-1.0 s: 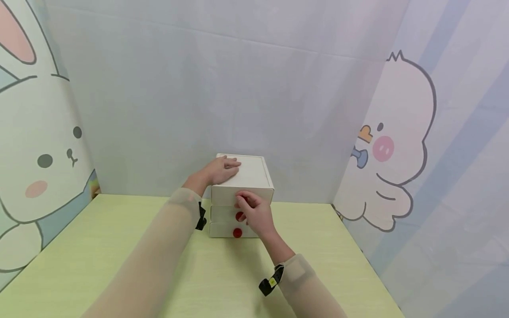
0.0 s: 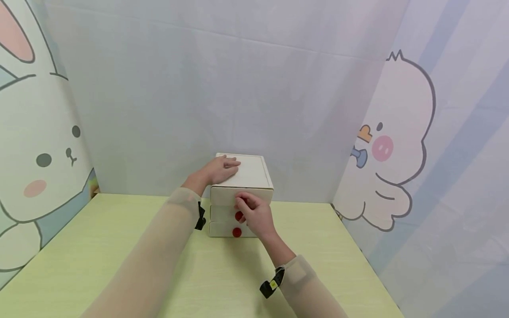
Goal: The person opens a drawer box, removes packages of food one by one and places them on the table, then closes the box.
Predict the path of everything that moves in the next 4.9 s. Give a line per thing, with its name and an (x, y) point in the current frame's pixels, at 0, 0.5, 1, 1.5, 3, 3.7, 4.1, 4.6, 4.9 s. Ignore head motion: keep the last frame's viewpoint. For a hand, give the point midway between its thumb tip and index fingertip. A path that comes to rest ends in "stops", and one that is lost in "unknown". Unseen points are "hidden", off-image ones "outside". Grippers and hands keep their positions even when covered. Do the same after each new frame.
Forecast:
white drawer with red knob: (242, 197) (241, 200) (241, 202) (241, 203) (241, 206) (242, 208) stops
right hand: (234, 200) (234, 203) (234, 205) (233, 207) (234, 214) (234, 218) (235, 219) stops

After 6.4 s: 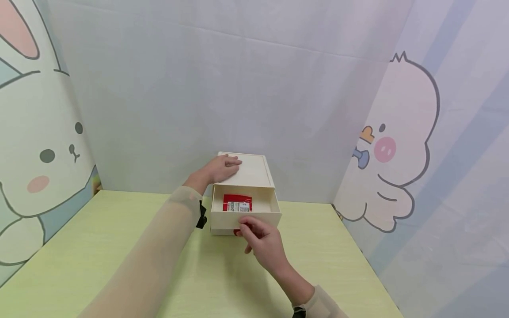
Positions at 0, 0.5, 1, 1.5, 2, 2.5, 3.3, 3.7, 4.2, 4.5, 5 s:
right hand: (237, 228) (238, 231) (238, 235) (238, 238) (238, 241) (239, 244) (238, 247) (237, 245) (244, 212) (241, 199) (238, 194)

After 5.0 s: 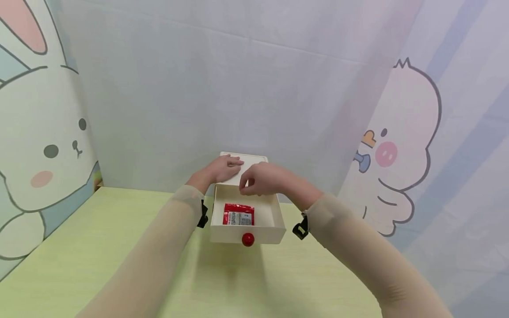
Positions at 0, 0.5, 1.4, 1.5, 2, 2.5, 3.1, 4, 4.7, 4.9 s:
red food packet with white label: (239, 216) (239, 216) (239, 219) (239, 219) (242, 217) (251, 210) (266, 185) (296, 174) (296, 195) (294, 198)
right hand: (241, 194) (240, 206) (248, 216) (246, 219) (250, 218) (260, 208) (276, 189) (303, 182) (301, 202) (299, 205)

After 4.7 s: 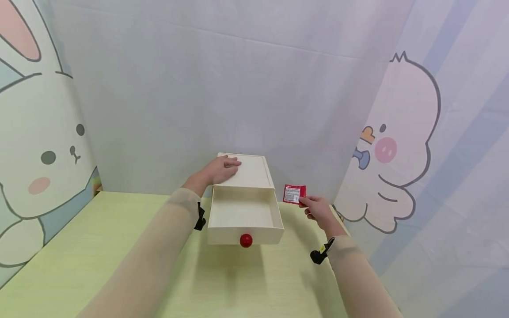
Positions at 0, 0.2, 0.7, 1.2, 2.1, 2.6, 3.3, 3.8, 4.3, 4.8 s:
red food packet with white label: (294, 194) (292, 198) (285, 203) (282, 209) stops
right hand: (301, 201) (298, 204) (292, 209) (288, 215) (291, 214) (289, 207) (288, 189) (284, 185) (255, 224) (241, 245)

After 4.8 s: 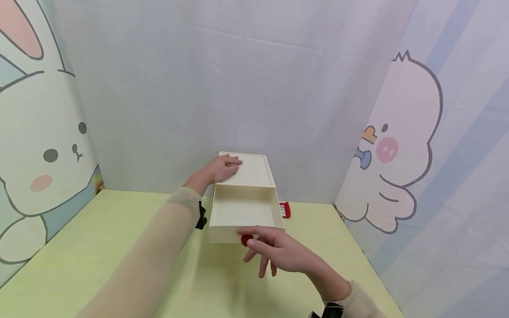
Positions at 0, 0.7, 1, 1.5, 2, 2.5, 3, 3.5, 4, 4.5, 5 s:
white drawer with red knob: (247, 222) (246, 221) (245, 221) (245, 217) (245, 214) (245, 210) (245, 207) (245, 204) (244, 199) (244, 197) (245, 195)
right hand: (242, 244) (238, 245) (238, 243) (238, 236) (237, 231) (238, 225) (237, 220) (237, 213) (237, 207) (237, 203) (237, 201)

